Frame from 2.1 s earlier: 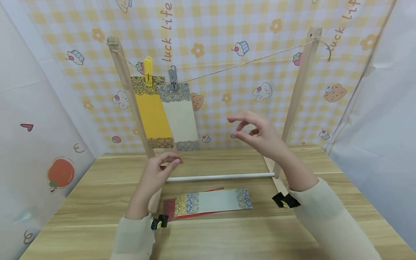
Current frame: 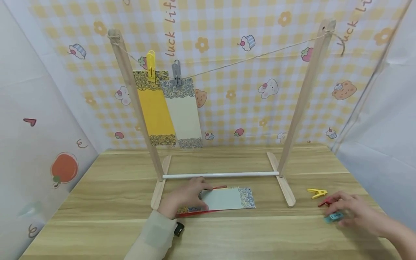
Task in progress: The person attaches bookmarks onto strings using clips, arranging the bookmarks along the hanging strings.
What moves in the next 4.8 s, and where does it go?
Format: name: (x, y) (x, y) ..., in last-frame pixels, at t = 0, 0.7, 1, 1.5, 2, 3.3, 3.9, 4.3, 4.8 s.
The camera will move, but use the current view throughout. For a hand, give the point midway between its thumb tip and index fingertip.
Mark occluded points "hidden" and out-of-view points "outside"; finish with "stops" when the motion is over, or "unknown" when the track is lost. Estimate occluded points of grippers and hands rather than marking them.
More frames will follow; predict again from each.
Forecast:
pale blue bookmark with patterned ends: (223, 199) (223, 199) (223, 199) (223, 197) (223, 202) (223, 193) (220, 179) (215, 163) (210, 152)
turquoise clip: (334, 217) (326, 208) (322, 203) (316, 195) (313, 192) (285, 173) (273, 155) (264, 146) (247, 131)
left hand: (209, 201) (209, 202) (209, 201) (210, 200) (210, 198) (208, 192) (202, 182) (194, 169) (190, 161)
right hand: (330, 223) (324, 212) (322, 208) (315, 199) (309, 192) (279, 174) (266, 157) (257, 147) (241, 133)

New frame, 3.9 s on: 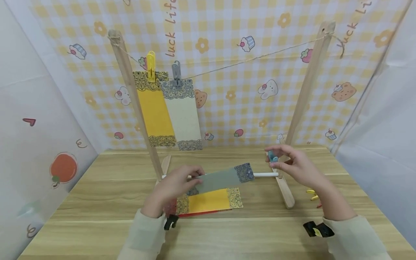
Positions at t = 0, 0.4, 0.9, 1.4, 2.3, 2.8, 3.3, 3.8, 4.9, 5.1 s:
pale blue bookmark with patterned ends: (219, 180) (214, 163) (210, 153) (213, 145) (208, 124) (203, 121) (203, 119) stops
turquoise clip: (272, 156) (264, 148) (247, 133) (236, 118) (218, 81) (212, 71) (206, 63) (205, 67) (205, 77) (204, 77)
left hand: (201, 182) (193, 170) (189, 162) (193, 155) (192, 143) (192, 140) (194, 139) (196, 140) (195, 141) (196, 145)
right hand: (265, 158) (257, 148) (241, 133) (231, 114) (217, 77) (210, 65) (202, 52) (198, 56) (200, 67) (208, 65)

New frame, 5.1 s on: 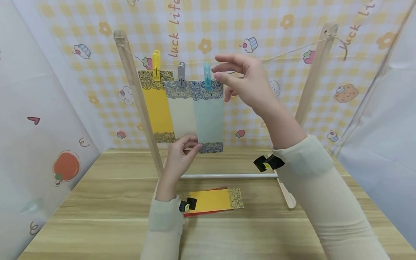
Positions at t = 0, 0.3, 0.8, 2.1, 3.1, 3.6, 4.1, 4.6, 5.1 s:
left hand: (199, 144) (202, 151) (204, 163) (212, 188) (210, 196) (209, 202) stops
right hand: (212, 65) (223, 74) (245, 105) (308, 167) (308, 191) (309, 196) (309, 201) (310, 199) (308, 192)

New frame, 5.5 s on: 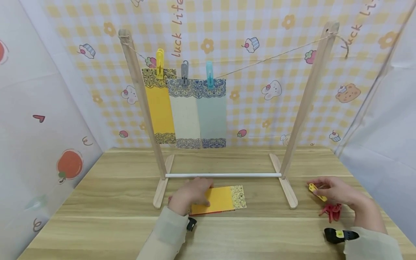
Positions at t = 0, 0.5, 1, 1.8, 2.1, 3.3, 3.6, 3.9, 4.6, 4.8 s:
yellow bookmark with patterned ends: (216, 199) (216, 201) (216, 203) (216, 195) (218, 190) (224, 170) (226, 162) (228, 153) (233, 137) (232, 133)
yellow clip: (317, 191) (316, 185) (315, 181) (315, 175) (311, 173) (277, 166) (270, 152) (268, 136) (265, 101) (264, 90)
left hand: (210, 201) (208, 198) (210, 201) (209, 192) (213, 190) (216, 173) (216, 167) (218, 157) (222, 146) (222, 142)
right hand: (309, 188) (310, 180) (311, 175) (310, 168) (307, 166) (273, 160) (267, 147) (266, 130) (263, 94) (263, 82)

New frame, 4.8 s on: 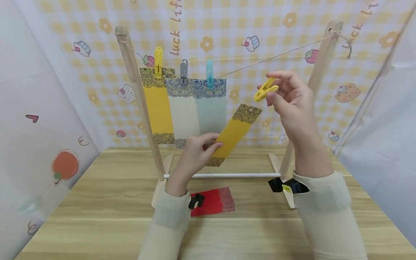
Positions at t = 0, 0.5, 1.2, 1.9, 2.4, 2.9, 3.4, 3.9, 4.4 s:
yellow bookmark with patterned ends: (233, 134) (230, 126) (228, 121) (228, 121) (230, 119) (232, 120) (236, 114) stops
yellow clip: (265, 90) (255, 68) (241, 58) (239, 71) (240, 75) (239, 77) (237, 71) stops
left hand: (222, 143) (221, 135) (219, 129) (219, 129) (220, 127) (222, 129) (217, 139) (215, 152) (210, 172)
right hand: (264, 82) (253, 58) (239, 48) (236, 62) (235, 66) (234, 67) (241, 65) (264, 84) (296, 144)

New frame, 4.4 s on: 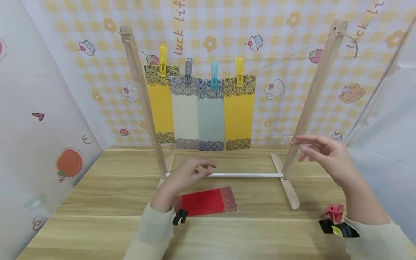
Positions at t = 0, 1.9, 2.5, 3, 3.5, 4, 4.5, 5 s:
red clip: (337, 213) (337, 208) (331, 197) (322, 187) (318, 174) (309, 162) (298, 155) (293, 156)
red bookmark with patterned ends: (204, 202) (206, 201) (206, 201) (207, 201) (208, 202) (210, 201) stops
left hand: (212, 171) (203, 205) (201, 206) (201, 205) (203, 205) (204, 205) (205, 200) (208, 206)
right hand: (298, 144) (339, 215) (332, 203) (320, 190) (314, 171) (304, 159) (293, 153) (288, 155)

